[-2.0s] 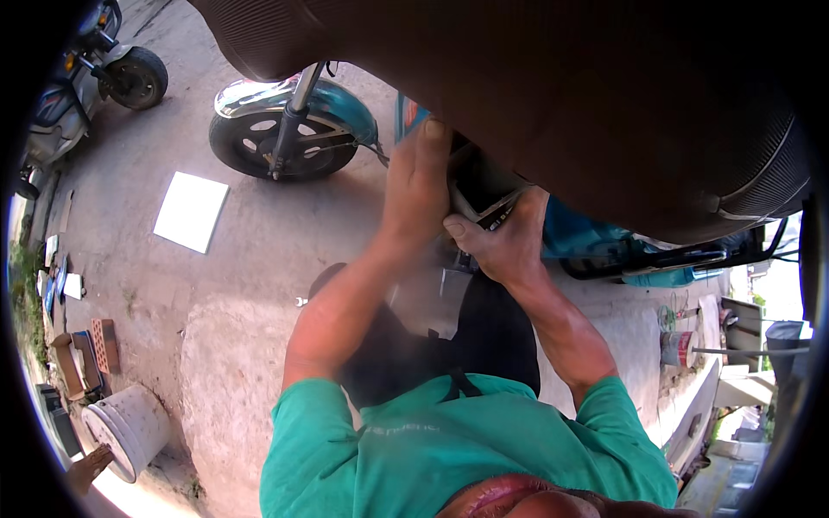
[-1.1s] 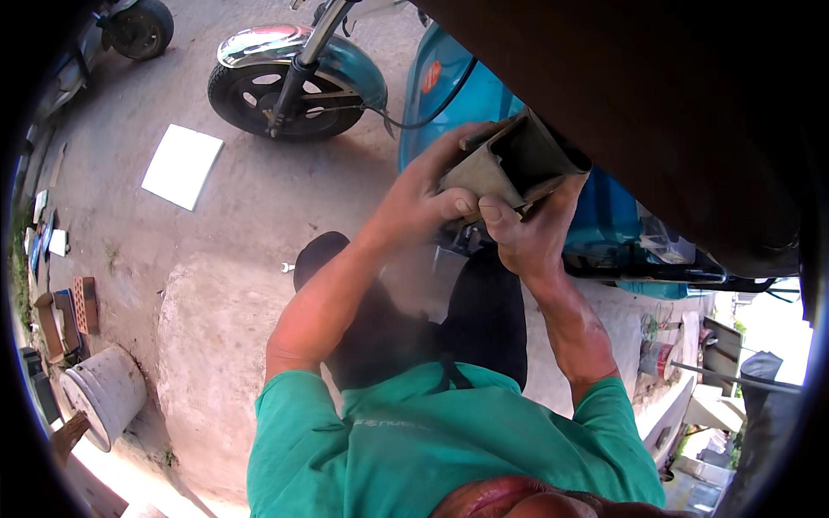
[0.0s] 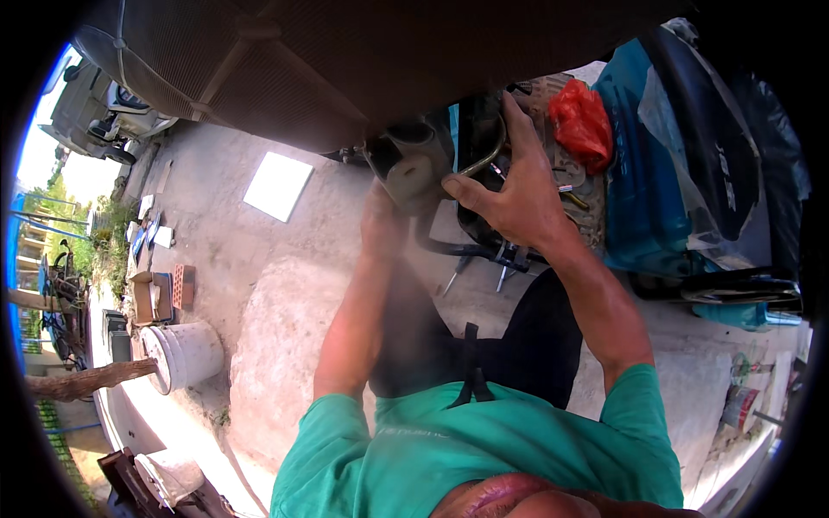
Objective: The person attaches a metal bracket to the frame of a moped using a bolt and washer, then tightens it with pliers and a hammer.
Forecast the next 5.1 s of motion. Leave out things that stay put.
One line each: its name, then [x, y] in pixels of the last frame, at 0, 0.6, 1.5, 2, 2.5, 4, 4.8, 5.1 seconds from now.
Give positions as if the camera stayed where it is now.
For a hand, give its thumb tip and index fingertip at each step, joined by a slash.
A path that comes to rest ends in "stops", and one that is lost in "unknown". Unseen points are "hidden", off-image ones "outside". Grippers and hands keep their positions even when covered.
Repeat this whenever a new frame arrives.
grey metal bracket with tube socket: [409, 166] [420, 182] [415, 179] [409, 164] [409, 170] [390, 158] [443, 139] [445, 138]
threaded steel U-bolt: [484, 158] [487, 159] [480, 166] [478, 165] [482, 163] [470, 161] [480, 166] [472, 174]
left hand: [361, 188]/[394, 155] [418, 175]/[403, 145] [370, 158]/[385, 129] [346, 159]/[377, 130] [322, 147]/[363, 113] [319, 137]/[359, 105] [358, 118]/[420, 93] [356, 117]/[419, 95]
right hand: [453, 171]/[505, 92] [449, 170]/[498, 94] [455, 177]/[497, 104] [453, 191]/[505, 99] [454, 184]/[499, 99] [429, 199]/[475, 93] [437, 188]/[525, 104] [427, 208]/[530, 103]

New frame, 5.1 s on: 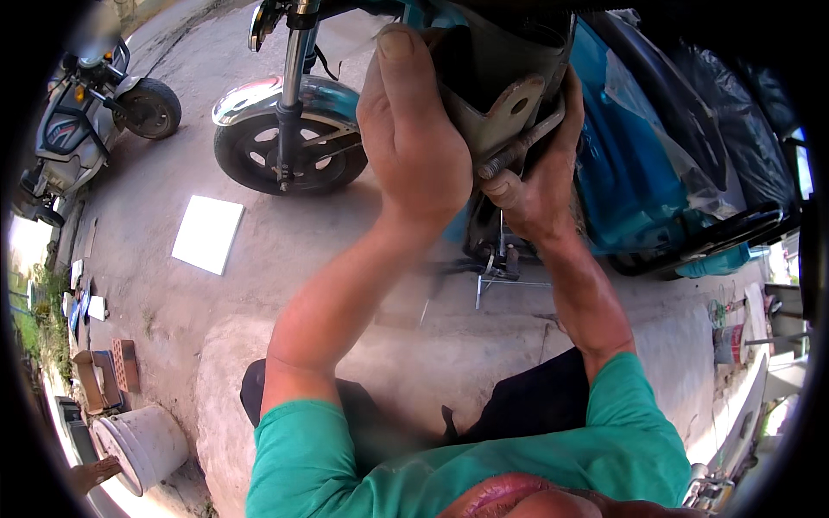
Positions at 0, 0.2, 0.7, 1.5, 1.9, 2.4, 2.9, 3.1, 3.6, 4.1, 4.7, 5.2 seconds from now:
grey metal bracket with tube socket: [499, 88] [509, 87] [518, 84] [510, 87] [515, 84] [513, 90] [504, 85] [498, 88] hidden hidden [459, 94] [454, 93]
threaded steel U-bolt: [525, 142] [529, 141] [534, 153] [540, 144] [541, 151] [530, 161] [521, 154] [520, 149] hidden hidden [505, 139] [503, 139]
left hand: [378, 38]/[450, 35] [378, 36]/[449, 37] [414, 20]/[489, 46] [488, 149]/[494, 57] [489, 131]/[490, 48] [492, 133]/[481, 46] [471, 130]/[467, 42] [467, 129]/[464, 39] [311, 121]/[387, 71] [387, 317]/[380, 308] [408, 335]/[396, 322] [410, 340]/[402, 332]
right hand: [484, 191]/[567, 63] [451, 172]/[574, 65] [437, 209]/[584, 83] [455, 178]/[579, 78] [456, 179]/[583, 83] [444, 178]/[579, 84] [435, 176]/[576, 80] [437, 173]/[576, 78] [422, 155]/[571, 60] [415, 163]/[572, 58] [424, 174]/[563, 72] [422, 173]/[565, 72]

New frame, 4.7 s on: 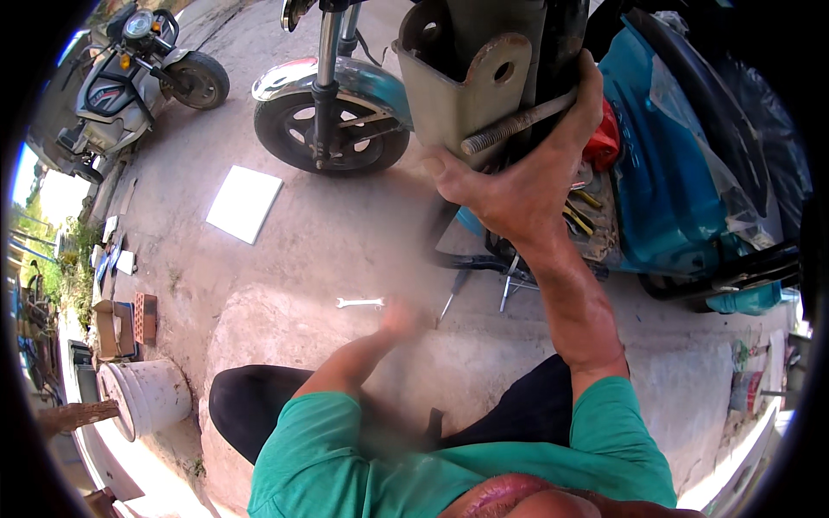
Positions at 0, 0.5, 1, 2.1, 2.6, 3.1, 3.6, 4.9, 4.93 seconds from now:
grey metal bracket with tube socket: [473, 71] [468, 70] [461, 73] [468, 58] [473, 67] [477, 71] [480, 73] [457, 82] [456, 75]
threaded steel U-bolt: [521, 120] [519, 120] [516, 118] [538, 113] [541, 115] [550, 112] [545, 115] [520, 133] [523, 129]
rusty plate with two holes: [420, 320] [419, 321] hidden [423, 129] [433, 138] [444, 146] [441, 144] [433, 172] [435, 167]
left hand: [426, 328]/[417, 313] [427, 333]/[420, 324] [387, 264]/[384, 265] [397, 131]/[394, 108] [414, 144]/[401, 121] [423, 161]/[398, 127] [422, 158]/[394, 110] [433, 171]/[446, 45] [433, 168]/[446, 44]
right hand: [437, 154]/[583, 52] [435, 152]/[586, 52] [433, 149]/[587, 53] [439, 155]/[588, 50] [433, 164]/[585, 51] [425, 178]/[591, 55] [424, 186]/[589, 55] [422, 173]/[601, 57] [419, 170]/[605, 56]

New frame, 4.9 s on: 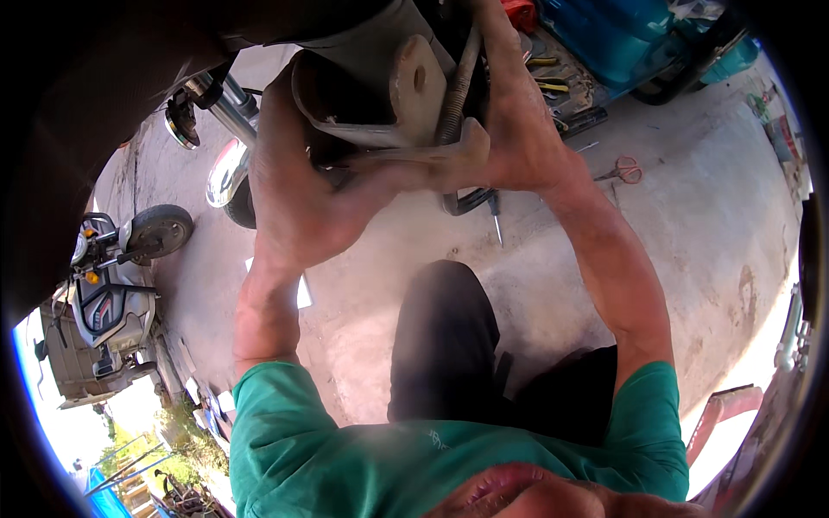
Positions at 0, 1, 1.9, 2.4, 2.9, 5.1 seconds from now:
grey metal bracket with tube socket: [369, 80] [360, 95] [385, 73] [396, 66] [413, 58] hidden
threaded steel U-bolt: [460, 80] [452, 64] [472, 61] [479, 57] [491, 37] hidden
rusty plate with two holes: [414, 157] [399, 139] [418, 120] [421, 116] [434, 106] hidden
left hand: [416, 165]/[336, 60] [418, 154]/[296, 53] [426, 137]/[334, 33] [427, 129]/[382, 56] [454, 123]/[395, 36] [469, 126]/[445, 34]
right hand: [405, 171]/outside [405, 142]/outside [409, 144]/outside [417, 145]/outside [434, 123]/outside [519, 236]/[518, 225]

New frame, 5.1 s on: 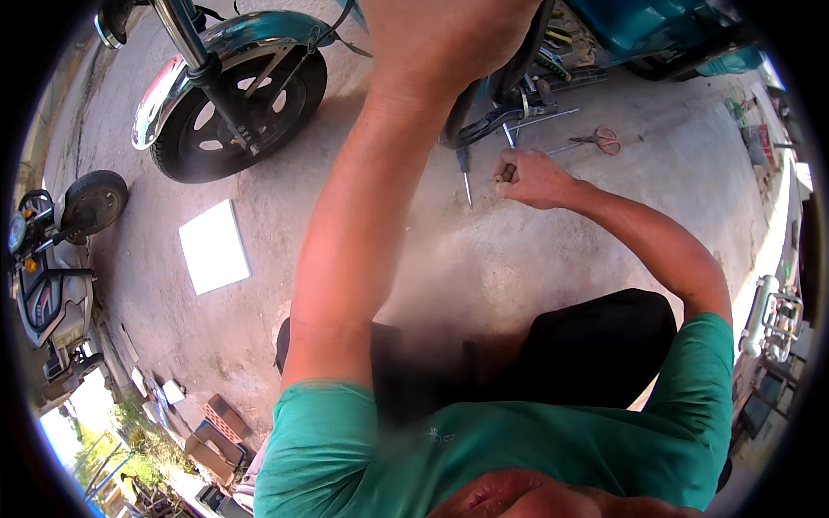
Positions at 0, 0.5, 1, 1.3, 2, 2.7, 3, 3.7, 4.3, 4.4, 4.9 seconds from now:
small metal nut: hidden hidden hidden hidden hidden [729, 57] hidden hidden [648, 134] [651, 129] [668, 89]
right hand: [504, 191]/[502, 179] [414, 221]/[410, 213] [409, 222]/[410, 220] [441, 203]/[445, 199] outside outside unknown

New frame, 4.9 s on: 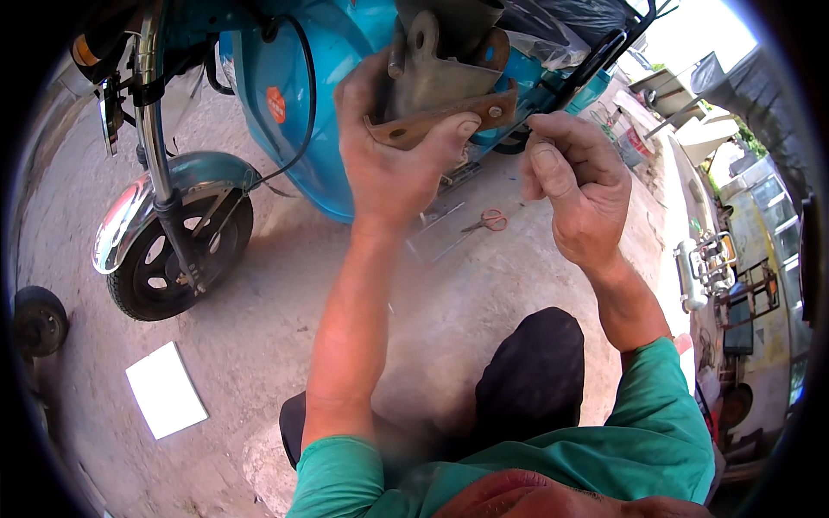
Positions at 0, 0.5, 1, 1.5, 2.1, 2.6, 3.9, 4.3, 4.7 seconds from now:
small metal nut: [516, 173] [513, 124] [507, 122] [501, 120] [501, 119] [501, 119] [499, 120] [494, 121] [480, 123]
right hand: [543, 152]/[530, 124] [508, 137]/[517, 104] [499, 137]/[511, 110] [492, 132]/[506, 101] [496, 123]/[511, 105] [484, 131]/[511, 110] [481, 130]/[507, 106] [488, 128]/[499, 110] [489, 132]/[490, 109]

